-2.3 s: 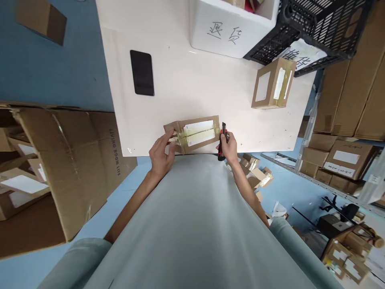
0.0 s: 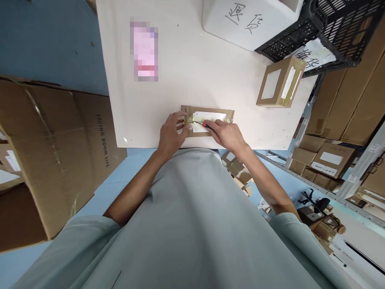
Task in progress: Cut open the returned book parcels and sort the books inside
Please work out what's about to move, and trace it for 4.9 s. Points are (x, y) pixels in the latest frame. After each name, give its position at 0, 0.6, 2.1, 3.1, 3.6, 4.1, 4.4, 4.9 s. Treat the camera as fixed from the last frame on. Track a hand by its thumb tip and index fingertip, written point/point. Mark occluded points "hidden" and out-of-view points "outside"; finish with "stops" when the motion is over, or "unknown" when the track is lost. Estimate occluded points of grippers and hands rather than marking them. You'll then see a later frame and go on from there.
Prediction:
red and black utility knife: (211, 127) (199, 121) (238, 128) (278, 130) (296, 129) (293, 130) (284, 131) (276, 139)
left hand: (190, 124)/(187, 115) (187, 123)/(189, 119) (187, 123)/(188, 117) (189, 121)/(186, 116) (190, 119)/(183, 116) (190, 119)/(185, 116) (191, 120)/(185, 115) (214, 131)/(213, 124)
right hand: (208, 128)/(205, 122) (206, 125)/(197, 118) (231, 125)/(223, 122) (244, 126)/(230, 119) (243, 126)/(234, 126) (243, 125)/(234, 126) (241, 124)/(234, 121) (240, 134)/(234, 127)

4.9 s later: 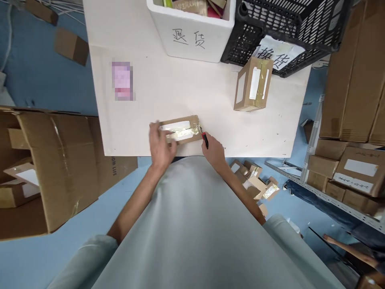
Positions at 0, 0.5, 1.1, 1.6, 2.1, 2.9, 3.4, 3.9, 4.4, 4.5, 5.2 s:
red and black utility knife: (205, 140) (194, 135) (196, 142) (217, 129) (218, 132) (219, 141) (219, 141) (219, 141) (219, 141) (219, 141) (221, 132)
left hand: (176, 139)/(175, 132) (196, 137)/(201, 125) (196, 137)/(200, 125) (177, 143)/(175, 132) (179, 143)/(180, 137) (180, 142)/(184, 139) (180, 141)/(184, 139) (180, 138)/(187, 130) (177, 147)/(181, 152) (175, 150)/(181, 153) (194, 140)/(191, 131)
right hand: (205, 141)/(204, 133) (202, 136)/(203, 130) (204, 145)/(204, 142) (219, 132)/(221, 125) (196, 123)/(189, 122) (202, 124)/(198, 123) (194, 126)/(187, 120) (195, 112)/(194, 112) (195, 111)/(193, 108) (196, 112)/(194, 109) (213, 135)/(213, 132)

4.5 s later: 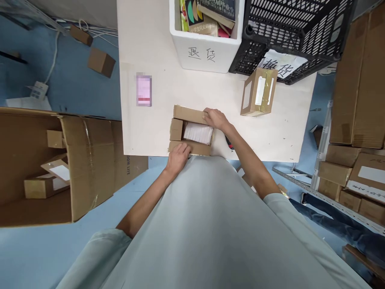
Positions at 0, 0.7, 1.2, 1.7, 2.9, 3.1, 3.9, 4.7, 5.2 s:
small cardboard parcel box: (192, 132) (192, 132) (191, 134) (190, 135) (180, 144) (180, 144) (193, 134) stops
white foam wrapping sheet: (198, 133) (202, 134) (202, 134) (198, 134) (196, 116) (201, 112) (221, 88) stops
left hand: (185, 150)/(190, 153) (202, 141)/(200, 134) (197, 136)/(195, 136) (190, 136)/(191, 137) (182, 116)/(180, 113) (189, 119)/(190, 114) (172, 129)/(179, 127) (178, 133)/(169, 120) (167, 132)/(168, 119)
right hand: (205, 116)/(203, 113) (220, 138)/(220, 134) (214, 144)/(213, 143) (205, 140)/(206, 130) (191, 129)/(197, 120) (187, 114)/(194, 105) (219, 106)/(221, 96) (210, 139)/(213, 135) (213, 136)/(214, 131)

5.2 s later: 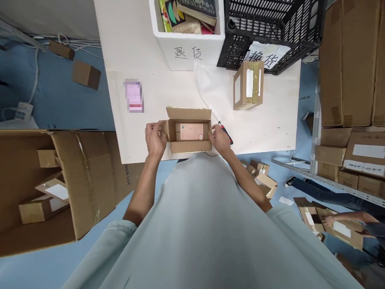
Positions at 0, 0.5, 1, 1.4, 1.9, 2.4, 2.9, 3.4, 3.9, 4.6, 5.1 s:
small pink book: (191, 132) (191, 132) (192, 131) (191, 132) (192, 133) (194, 129) (196, 115) (197, 117) (194, 129) (190, 115) (196, 111)
left hand: (163, 134)/(163, 121) (166, 134)/(169, 124) (186, 135)/(182, 127) (187, 135)/(178, 126) (188, 134)/(185, 132) (189, 127)/(182, 119) (182, 115)/(177, 110) (188, 128)/(185, 128) (187, 132)/(188, 135) (180, 133)/(182, 123) (194, 134)/(197, 130)
right hand: (210, 133)/(211, 128) (201, 146)/(202, 119) (200, 144)/(201, 119) (201, 145)/(200, 119) (202, 146)/(201, 119) (199, 142)/(199, 124) (203, 120)/(203, 121) (208, 122)/(213, 101) (199, 135)/(193, 129) (202, 126)/(202, 122) (188, 130)/(193, 118)

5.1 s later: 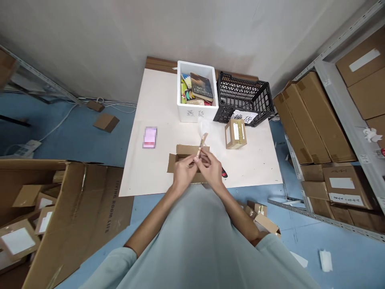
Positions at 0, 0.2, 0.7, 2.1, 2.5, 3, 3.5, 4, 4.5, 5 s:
small pink book: (202, 146) (204, 149) (202, 152) (199, 150) (197, 154) (196, 162) (199, 148) (205, 88) stops
left hand: (200, 160)/(202, 159) (205, 164)/(205, 156) (198, 154)/(196, 150) (192, 147)/(190, 153) (191, 147)/(191, 154) (191, 155)/(193, 159) (197, 152)/(193, 147) (182, 108)/(170, 87) (169, 161)/(161, 156) (178, 155)/(168, 147)
right hand: (197, 157)/(200, 150) (205, 151)/(203, 152) (211, 150)/(206, 149) (213, 147)/(211, 152) (208, 149)/(207, 156) (201, 159)/(198, 156) (210, 148)/(206, 150) (214, 117)/(216, 108) (216, 154)/(218, 151) (217, 149)/(215, 148)

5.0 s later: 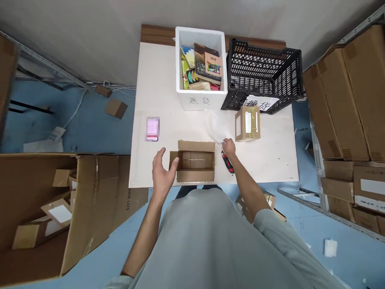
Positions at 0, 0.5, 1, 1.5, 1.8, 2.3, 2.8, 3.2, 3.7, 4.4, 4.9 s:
small cardboard parcel box: (196, 161) (196, 161) (196, 161) (196, 161) (196, 161) (196, 161) (194, 161) (230, 178) (282, 228) (299, 243) (299, 243)
white foam wrapping sheet: (216, 128) (253, 152) (266, 185) (204, 197) (183, 176) (178, 176) (185, 171) (279, 243) outside hidden hidden
left hand: (177, 158)/(166, 147) (215, 147)/(212, 128) (233, 154)/(228, 146) (201, 163)/(203, 156) (184, 164)/(192, 159) (173, 163)/(169, 152) (167, 156)/(177, 155) (204, 157)/(215, 160) (284, 219)/(276, 208) (295, 237)/(287, 225) (255, 188)/(248, 181)
right hand: (225, 143)/(223, 141) (248, 156)/(241, 151) (229, 164)/(235, 146) (211, 159)/(211, 152) (202, 162)/(194, 160) (206, 162)/(202, 158) (211, 165)/(213, 162) (252, 206)/(248, 194) (302, 264)/(289, 246) (291, 250)/(287, 243) (262, 173)/(263, 168)

